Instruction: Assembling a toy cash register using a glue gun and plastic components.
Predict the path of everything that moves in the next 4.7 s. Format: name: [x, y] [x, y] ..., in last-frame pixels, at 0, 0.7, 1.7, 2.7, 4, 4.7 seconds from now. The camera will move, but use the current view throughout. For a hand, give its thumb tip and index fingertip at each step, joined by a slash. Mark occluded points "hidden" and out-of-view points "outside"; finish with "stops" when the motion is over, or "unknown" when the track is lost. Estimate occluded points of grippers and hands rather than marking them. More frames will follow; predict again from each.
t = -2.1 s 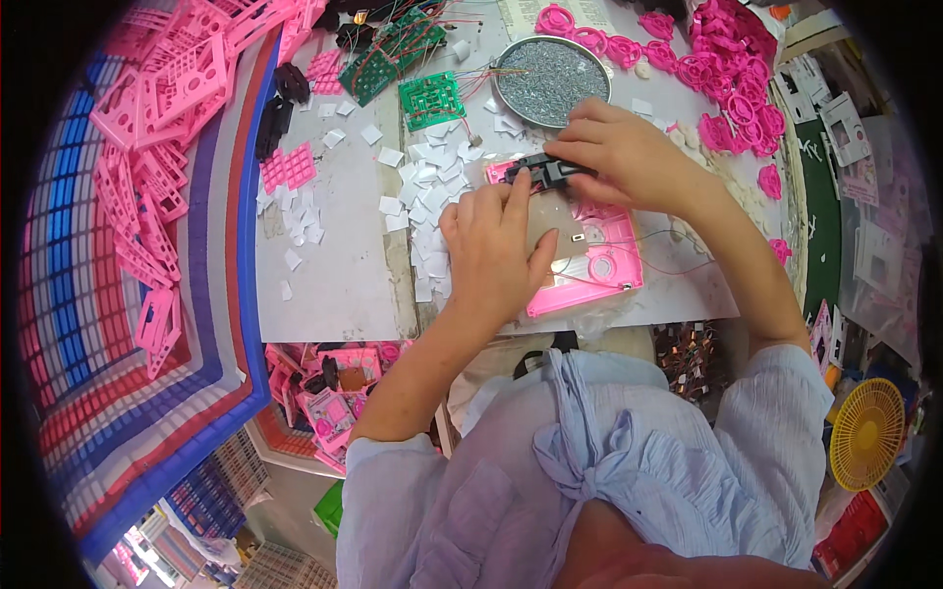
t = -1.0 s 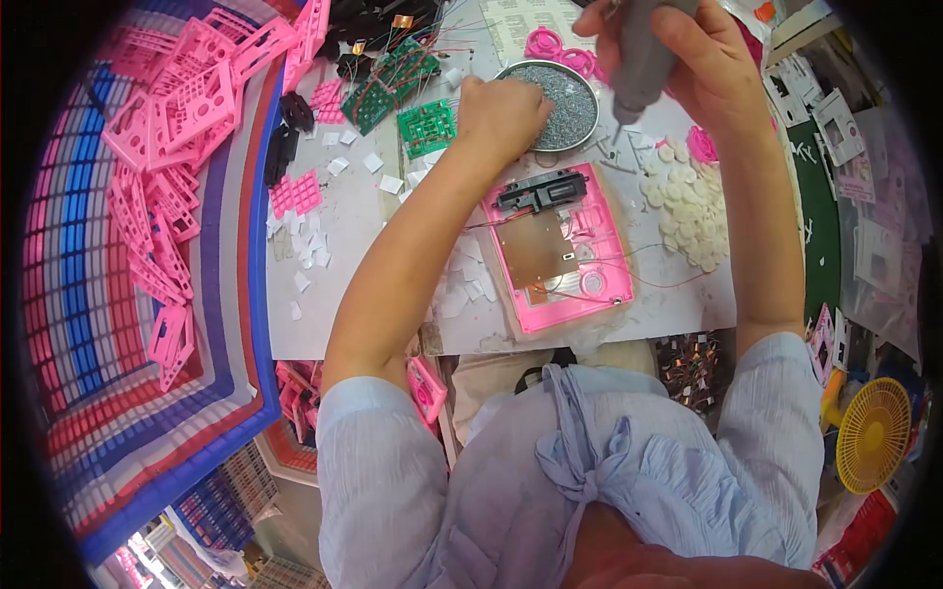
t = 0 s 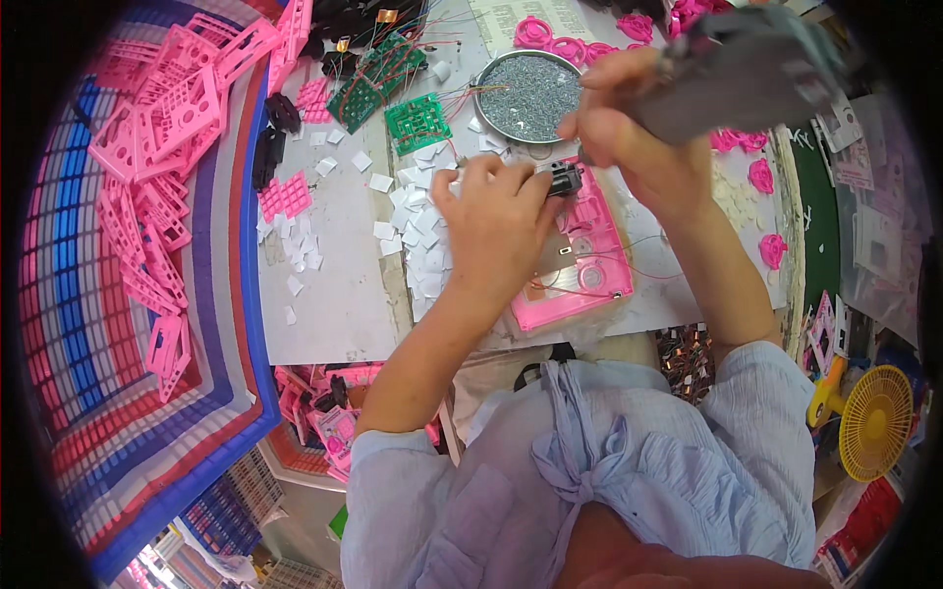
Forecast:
grey electric screwdriver: [722, 85] [610, 49] outside stops
pink plastic front panel with keypad holes: hidden hidden hidden [210, 214] [502, 217] [520, 222]
Hello Kitty printed face card: hidden hidden hidden hidden [841, 120] [797, 79]
left hand: [557, 196]/[551, 176] [551, 202]/[547, 170] [576, 312]/[570, 260] [245, 202]/[236, 187] [455, 258]/[440, 202] [473, 262]/[403, 192]
right hand: [596, 124]/[595, 76] [528, 132]/[520, 104] [578, 245]/[579, 234] [657, 228]/[654, 217] [828, 152]/[836, 141] [804, 88]/[805, 60]

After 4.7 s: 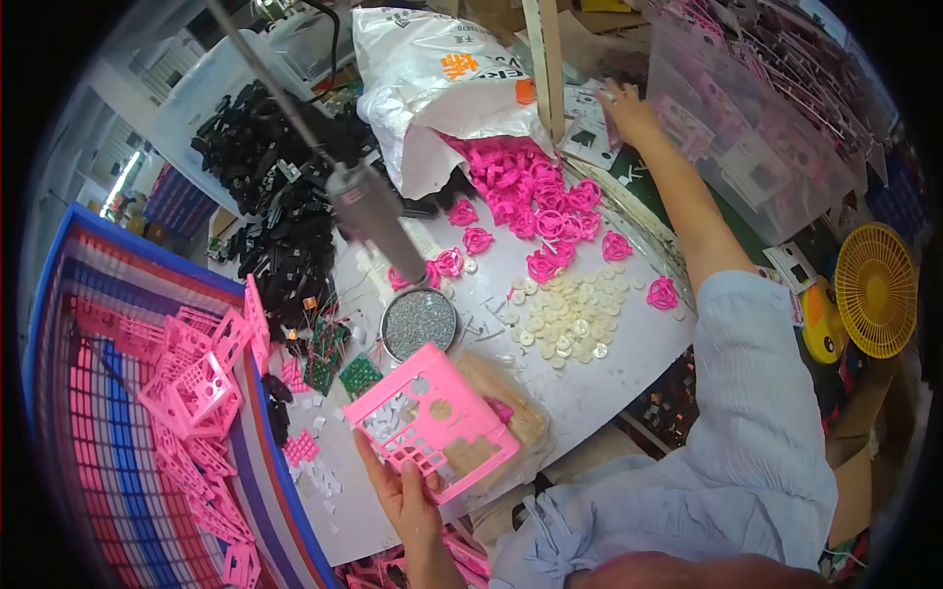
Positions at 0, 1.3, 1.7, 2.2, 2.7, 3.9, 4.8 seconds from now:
pink plastic front panel with keypad holes: [432, 423] [422, 411] [433, 428] [426, 435] [412, 421] [448, 421] [477, 415]
Hello Kitty printed face card: [609, 118] [412, 439] [420, 449] [421, 452] [407, 438] hidden hidden
left hand: [409, 460]/[357, 432] [438, 450]/[357, 436] [436, 450]/[370, 435] [361, 454]/[373, 440] [349, 444]/[373, 447] [402, 462]/[393, 444] [509, 466]/[495, 432]
right hand: [618, 119]/[600, 94] [454, 443]/[429, 400] [465, 468]/[427, 419] [498, 475]/[455, 427] [477, 456]/[452, 417] [491, 383]/[464, 364] [519, 329]/[507, 314]

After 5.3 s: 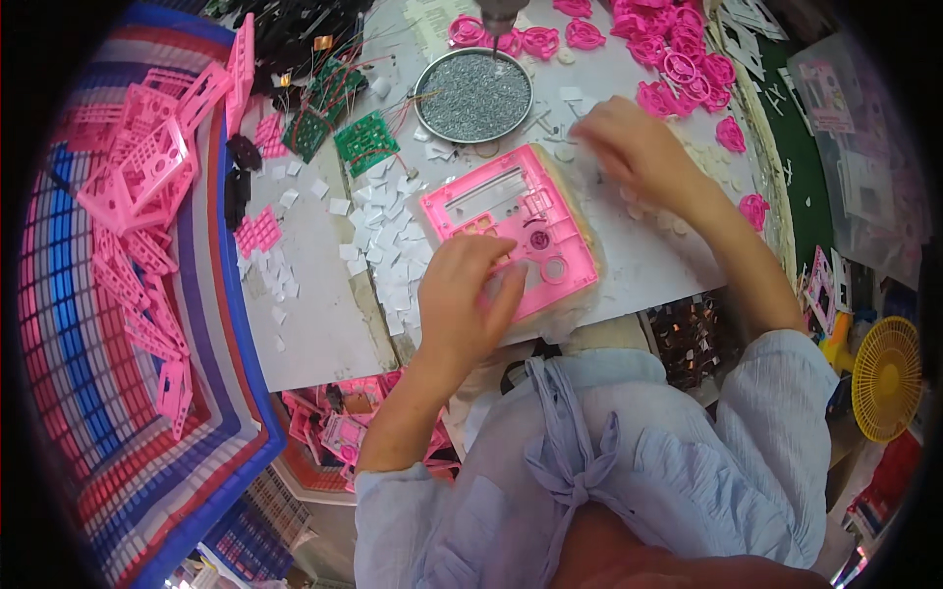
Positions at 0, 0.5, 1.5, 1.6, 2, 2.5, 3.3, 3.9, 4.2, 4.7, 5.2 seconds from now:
grey electric screwdriver: [501, 13] [501, 13] [501, 13] [501, 13] [580, 16] [735, 60] [697, 187] [610, 139] [709, 46] [710, 37] outside
pink button keypad: [267, 227] [267, 227] [267, 227] [267, 227] [267, 227] [267, 227] [267, 227] [267, 227] [267, 227] [262, 235] [357, 278]
left hand: [524, 274]/[517, 247] [519, 258]/[516, 243] [470, 98]/[469, 94] [472, 99]/[471, 95] [486, 99]/[480, 96] [514, 130]/[502, 129] [542, 262]/[530, 240] [533, 264]/[535, 253] [327, 153]/[305, 161] [275, 240]/[263, 234] [365, 262]/[343, 247]
right hand: [588, 154]/[579, 140] [548, 227]/[547, 212] [545, 230]/[536, 211] [546, 226]/[539, 206] outside [619, 133]/[570, 26] [559, 242]/[555, 186] [529, 229]/[518, 184] [616, 108]/[584, 56] [634, 68]/[617, 33] [602, 185]/[631, 132]

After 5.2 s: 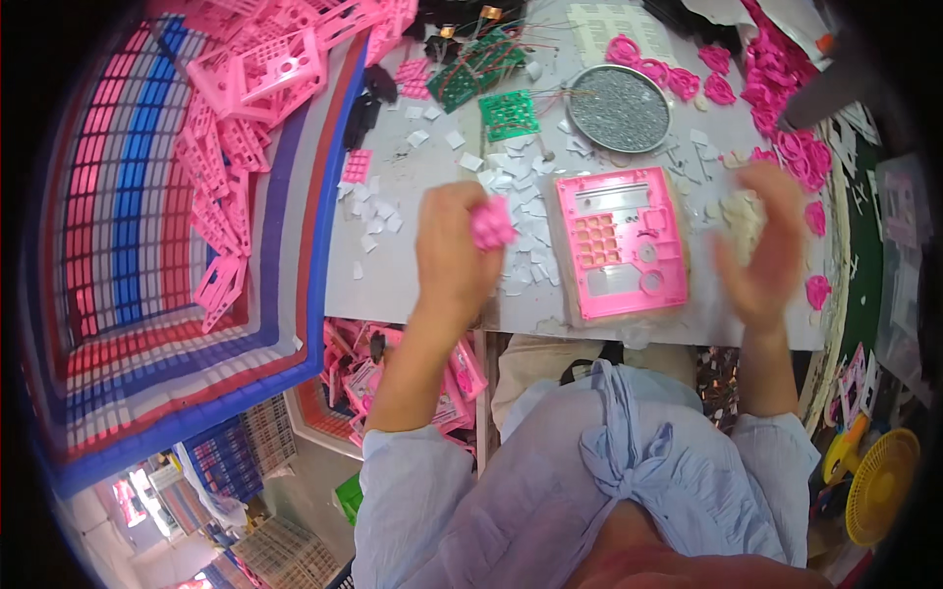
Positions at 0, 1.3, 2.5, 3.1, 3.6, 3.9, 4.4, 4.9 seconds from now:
pink button keypad: [492, 224] [589, 238] [596, 238] [596, 238] [596, 238] [596, 238] [596, 238] hidden
green and brown circuit board with wires: [508, 115] [508, 115] [555, 212] [524, 242] [480, 248] [548, 340] [614, 320] [604, 242]
left hand: [484, 219]/[476, 196] [508, 232]/[494, 200] [546, 256]/[509, 214] [526, 256]/[541, 221] [477, 267]/[471, 228] [546, 341]/[553, 326] [602, 350]/[610, 323] [588, 372]/[591, 315]
right hand: [721, 216]/[757, 181] [606, 242]/[593, 202] [593, 192]/[575, 179] [622, 207]/[613, 200] [716, 306]/[687, 248] [757, 367]/[750, 318] [634, 315]/[609, 290] [611, 231]/[602, 214]

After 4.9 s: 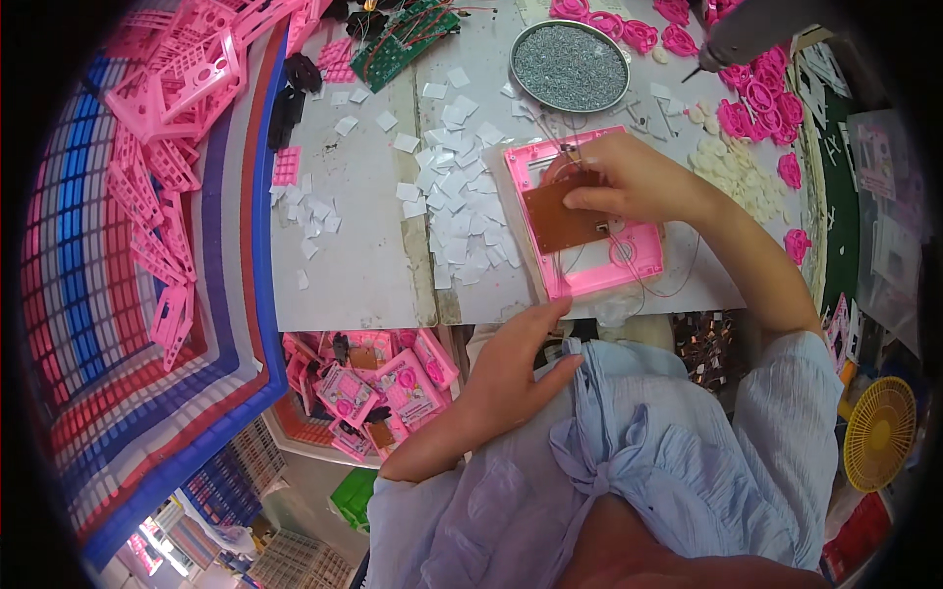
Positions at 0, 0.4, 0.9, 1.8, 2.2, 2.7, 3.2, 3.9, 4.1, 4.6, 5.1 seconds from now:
grey electric screwdriver: [754, 27] [754, 27] [754, 27] [754, 27] [754, 27] [815, 136] [838, 239] [825, 248] [824, 257] [814, 260] [822, 264]
left hand: [566, 357]/[562, 295] [564, 290]/[547, 236] [571, 299]/[559, 242] [546, 72]/[536, 70] [558, 43]/[541, 42] [587, 250]/[586, 242] [592, 266]/[591, 256] [593, 271]/[589, 265] [592, 272]/[587, 266] [591, 272]/[583, 272] [577, 262]/[566, 267]
right hand: [574, 201]/[563, 183] [568, 197]/[559, 161] [580, 254]/[553, 206] [585, 269]/[565, 221] unknown

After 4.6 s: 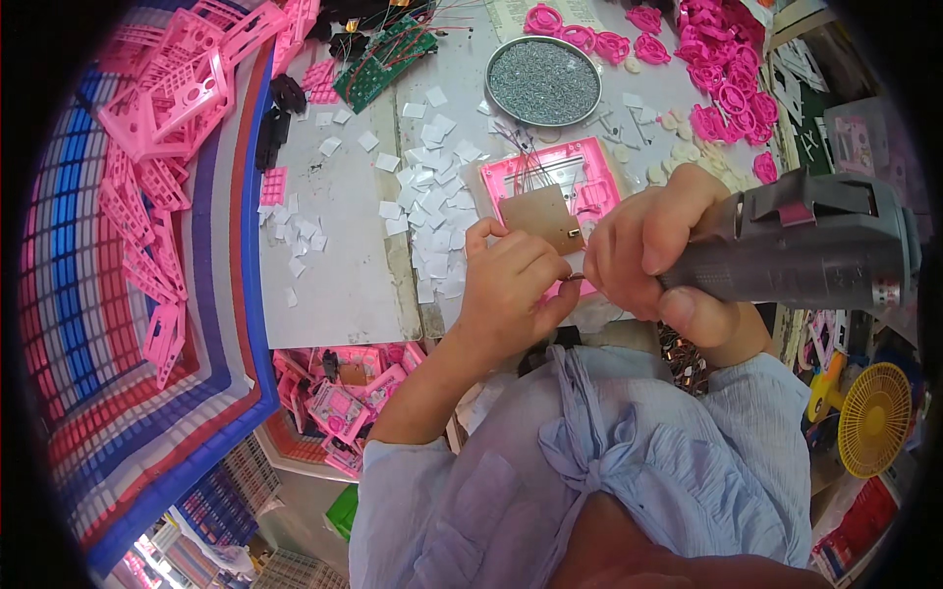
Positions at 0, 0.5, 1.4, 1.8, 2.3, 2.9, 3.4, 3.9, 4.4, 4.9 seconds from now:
grey electric screwdriver: [781, 253] [790, 256] [673, 173] [743, 178] [690, 178] [663, 231] [749, 195] [691, 158] [603, 169] [657, 57]
left hand: [569, 281]/[561, 281] [555, 272]/[544, 277] [537, 256]/[538, 250] [552, 240]/[553, 234] [518, 85]/[509, 81] [537, 69]/[521, 72] [535, 265]/[535, 255] [542, 268]/[523, 246] [544, 291]/[530, 257] [536, 268]/[536, 258]
right hand: [666, 327]/[663, 243] [674, 306]/[672, 234] [544, 198]/[572, 173] [640, 225]/[626, 176] [567, 235]/[576, 201] [536, 272]/[549, 250] [636, 258]/[615, 201] [539, 212]/[543, 182] [478, 221]/[495, 201] [526, 211]/[503, 159]

